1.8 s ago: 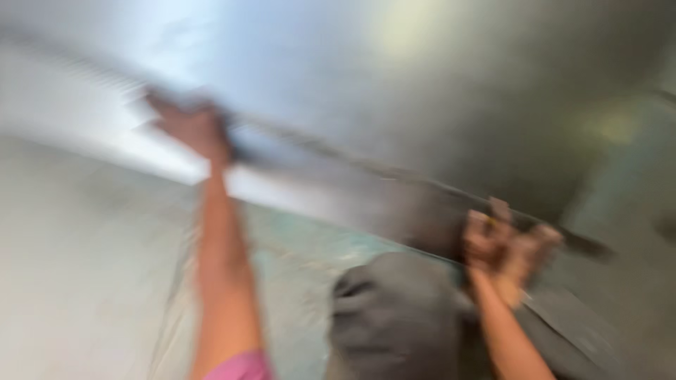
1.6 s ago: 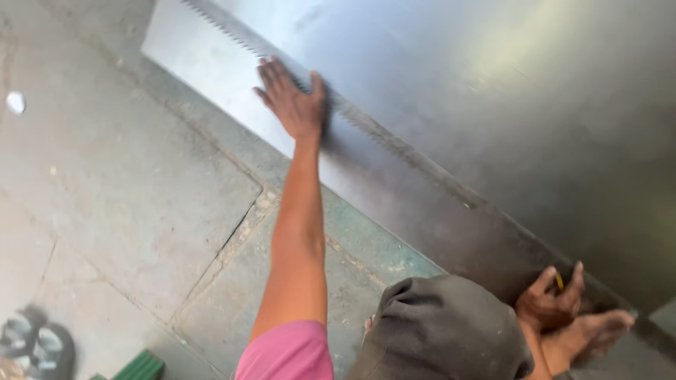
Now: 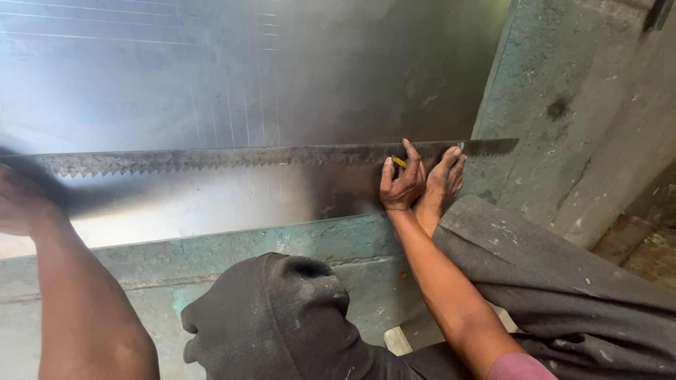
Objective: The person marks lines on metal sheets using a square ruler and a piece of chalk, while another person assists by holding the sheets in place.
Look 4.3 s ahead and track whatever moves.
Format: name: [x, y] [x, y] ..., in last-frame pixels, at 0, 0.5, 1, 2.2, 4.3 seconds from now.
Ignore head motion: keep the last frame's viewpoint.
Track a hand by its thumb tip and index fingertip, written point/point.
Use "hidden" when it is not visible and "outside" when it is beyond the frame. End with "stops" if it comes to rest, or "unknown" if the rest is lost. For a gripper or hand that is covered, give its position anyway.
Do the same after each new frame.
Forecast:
long toothed saw blade: [238, 158] [237, 154] [147, 152] outside [238, 161]
small yellow marking tool: [398, 161] [400, 156] [408, 133] hidden [415, 160]
right hand: [389, 160]/[406, 141] [392, 153]/[408, 132] [392, 130]/[405, 110] outside [402, 158]/[417, 137]

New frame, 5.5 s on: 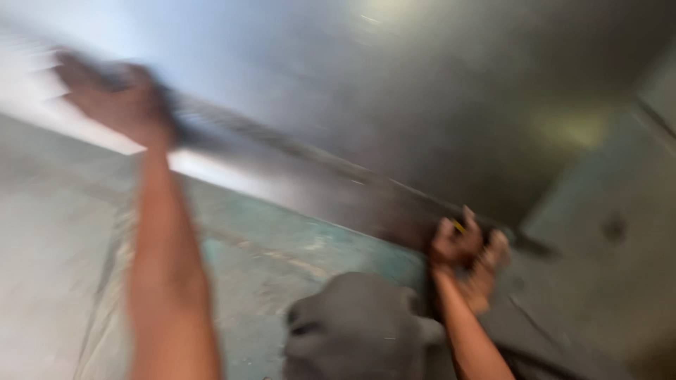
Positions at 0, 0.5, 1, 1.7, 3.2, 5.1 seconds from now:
long toothed saw blade: [269, 137] [305, 160] [279, 142] [169, 88] [86, 28] hidden
small yellow marking tool: [458, 226] [459, 228] [461, 228] outside outside [445, 220]
right hand: [447, 220]/[467, 210] [450, 223]/[471, 212] [451, 220]/[472, 213] outside outside [436, 219]/[458, 208]

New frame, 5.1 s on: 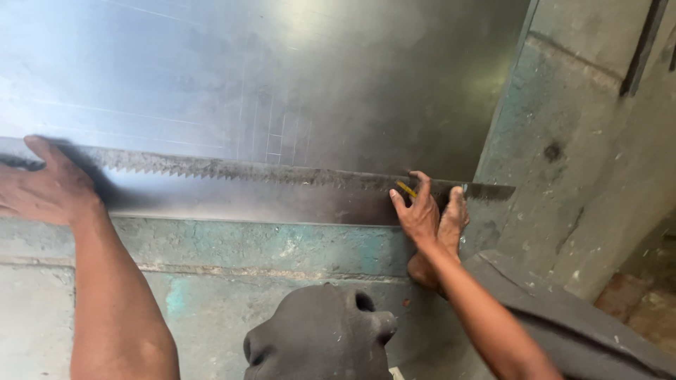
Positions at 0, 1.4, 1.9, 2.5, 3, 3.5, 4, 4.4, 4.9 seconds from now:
long toothed saw blade: hidden [199, 169] [257, 180] [252, 180] [157, 166] [61, 159] outside [126, 160] [149, 161]
small yellow marking tool: [407, 190] [411, 200] [411, 201] [413, 204] [357, 135] outside hidden hidden hidden
right hand: [397, 192]/[414, 175] [401, 197]/[417, 180] [403, 198]/[421, 179] [404, 200]/[421, 183] [353, 140]/[351, 127] outside outside [381, 178]/[345, 165] [205, 148]/[170, 144]

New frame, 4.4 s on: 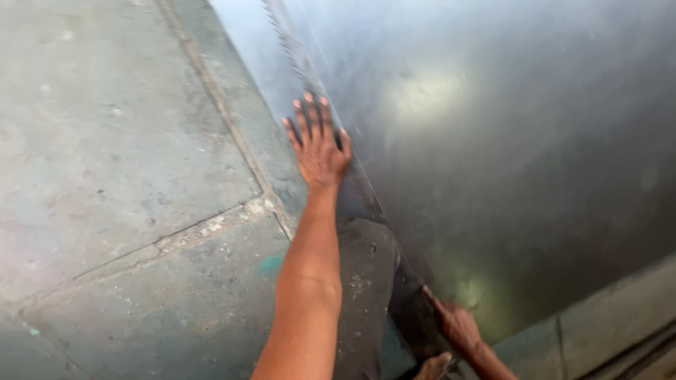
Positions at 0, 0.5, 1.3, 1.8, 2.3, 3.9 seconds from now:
long toothed saw blade: [349, 169] [350, 176] [334, 217] [354, 235] [342, 220] [305, 97]
left hand: [340, 130]/[320, 97] [332, 122]/[311, 92] [290, 108]/[284, 113] [272, 107]/[270, 110] unknown
right hand: [430, 308]/[419, 280] [384, 204]/[371, 182] [408, 332]/[424, 330] [404, 328]/[425, 329] [405, 329]/[425, 332] [286, 8]/outside

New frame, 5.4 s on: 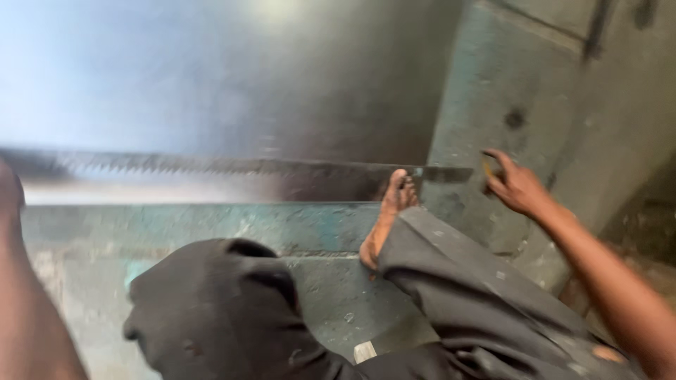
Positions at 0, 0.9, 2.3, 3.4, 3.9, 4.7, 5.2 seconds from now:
right hand: [492, 184]/[490, 160] [422, 179]/[431, 162] outside outside outside outside outside

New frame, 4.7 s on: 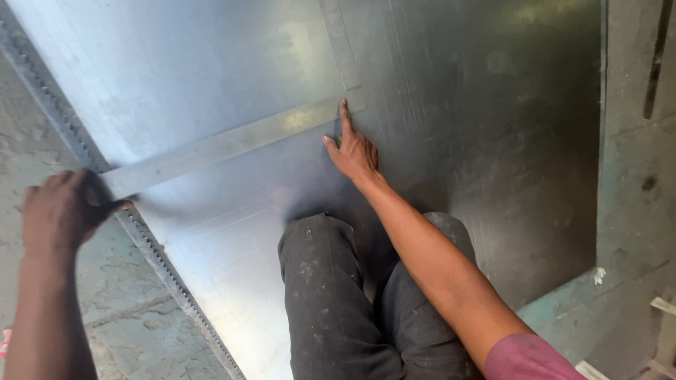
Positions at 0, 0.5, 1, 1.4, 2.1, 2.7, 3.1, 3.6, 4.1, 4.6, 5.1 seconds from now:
small yellow marking tool: hidden hidden [347, 138] [349, 138] [449, 136] [525, 134] hidden hidden hidden hidden hidden
L-shaped steel square ruler: [248, 137] [245, 143] [264, 136] [266, 136] [246, 141] [402, 72] [493, 44] [497, 48] [524, 43] [527, 35] outside
left hand: [133, 213]/[92, 187] [142, 206]/[108, 189] [147, 203]/[118, 185] [146, 204]/[120, 185] [137, 207]/[109, 182] [313, 125]/[299, 113] [403, 90]/[387, 77] [407, 93]/[396, 74] [407, 98]/[398, 85] [412, 60]/[400, 49] outside
right hand: [323, 136]/[346, 92] [323, 136]/[344, 92] [332, 138]/[350, 97] [335, 138]/[353, 98] [325, 138]/[347, 95] [523, 134]/[528, 125] [544, 40]/[574, 19] [541, 48]/[562, 33] [546, 56]/[562, 49] [555, 48]/[566, 53] [542, 51]/[549, 65]

